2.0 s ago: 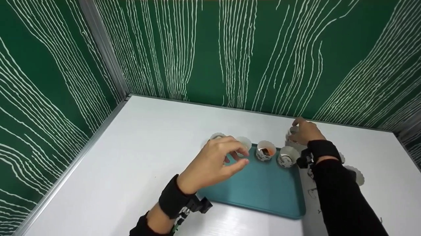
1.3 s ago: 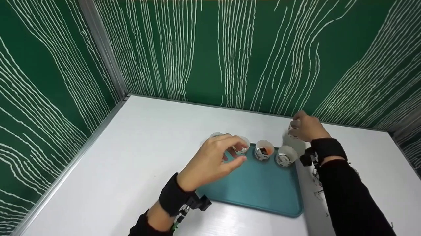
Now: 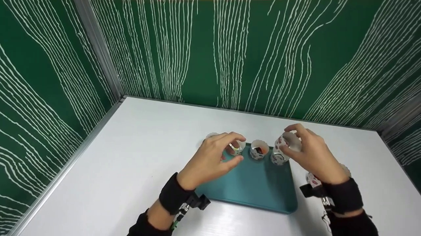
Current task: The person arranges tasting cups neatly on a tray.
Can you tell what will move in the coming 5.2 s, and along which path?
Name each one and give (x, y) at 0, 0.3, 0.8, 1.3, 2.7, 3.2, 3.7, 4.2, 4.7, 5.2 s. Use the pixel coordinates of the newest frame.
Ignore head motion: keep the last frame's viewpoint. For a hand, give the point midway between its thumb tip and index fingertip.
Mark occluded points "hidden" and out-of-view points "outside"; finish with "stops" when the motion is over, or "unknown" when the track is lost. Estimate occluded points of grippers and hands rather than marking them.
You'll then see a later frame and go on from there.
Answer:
paper cup with white sushi with a red-orange dot: (287, 143) (287, 152) (283, 157) (275, 162) (261, 163) (259, 162) (256, 162) (251, 163) (250, 165) (249, 170)
left hand: (253, 149) (255, 151) (256, 154) (262, 159) (264, 159) (263, 159) (265, 160) (266, 162) (268, 164) (269, 169)
right hand: (291, 138) (291, 146) (288, 152) (278, 157) (267, 162) (270, 160) (271, 161) (272, 165) (269, 169) (269, 171)

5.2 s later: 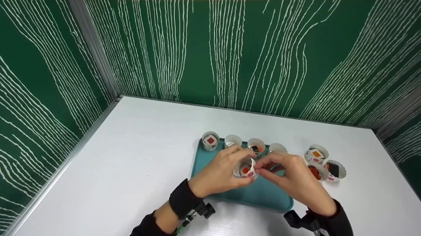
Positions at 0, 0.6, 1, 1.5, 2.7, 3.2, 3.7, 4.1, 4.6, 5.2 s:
paper cup with white sushi with a red-orange dot: (245, 168) (237, 173) (226, 170) (215, 168) (212, 168) (210, 169) (209, 166) stops
left hand: (264, 167) (251, 173) (238, 169) (228, 167) (221, 169) (223, 167) (221, 164) (224, 169) (239, 181) (252, 192)
right hand: (264, 169) (273, 168) (276, 167) (282, 166) (293, 160) (295, 159) (296, 156) (312, 149) (318, 144) (318, 146)

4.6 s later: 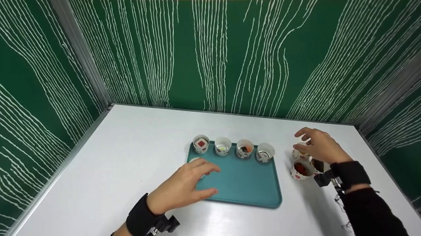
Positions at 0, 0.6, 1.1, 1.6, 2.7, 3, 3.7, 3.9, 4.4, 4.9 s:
paper cup with orange-square sushi roll: (301, 153) (301, 153) (299, 149) (299, 150) (293, 142) (286, 142) (261, 152) (257, 154) (252, 155) (246, 155)
left hand: (227, 180) (238, 189) (239, 192) (239, 190) (264, 164) (262, 160) (257, 158) (257, 158) (255, 158) (252, 157)
right hand: (302, 141) (303, 143) (305, 149) (307, 148) (296, 139) (288, 139) (264, 149) (260, 151) (256, 152) (253, 155)

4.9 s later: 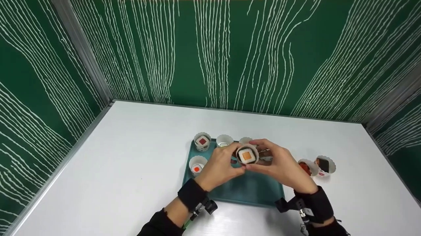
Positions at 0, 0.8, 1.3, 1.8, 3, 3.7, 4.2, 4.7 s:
paper cup with orange-square sushi roll: (247, 155) (240, 161) (235, 171) (227, 170) (224, 169) stops
left hand: (255, 156) (255, 162) (248, 172) (239, 170) (235, 171) (242, 163) (242, 152) (236, 140)
right hand: (256, 154) (259, 164) (287, 155) (296, 157) (304, 155) stops

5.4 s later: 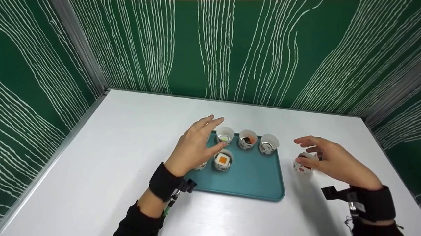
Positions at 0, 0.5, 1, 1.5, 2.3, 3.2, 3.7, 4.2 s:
paper cup with red roe sushi: (304, 164) (304, 164) (304, 162) (303, 163) (294, 161) (291, 159) (285, 153) (277, 151)
left hand: (232, 130) (233, 132) (235, 134) (235, 136) (235, 138) (237, 140) (239, 140) (245, 144)
right hand: (303, 150) (306, 157) (308, 161) (310, 162) (299, 161) (295, 157) (289, 151) (280, 149)

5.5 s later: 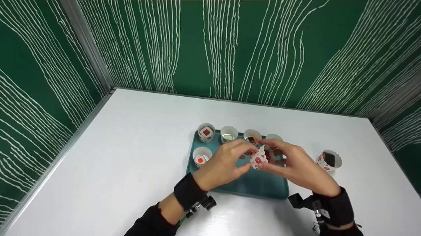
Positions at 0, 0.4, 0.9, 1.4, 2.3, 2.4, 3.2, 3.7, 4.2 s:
paper cup with red roe sushi: (262, 157) (259, 157) (257, 157) (254, 157) (251, 160) (250, 162) (255, 167) stops
left hand: (264, 157) (263, 156) (262, 156) (262, 156) (264, 159) (264, 161) (267, 167) stops
right hand: (266, 152) (263, 150) (264, 152) (271, 156) (270, 161) (270, 163) (289, 160) (303, 157) (306, 157)

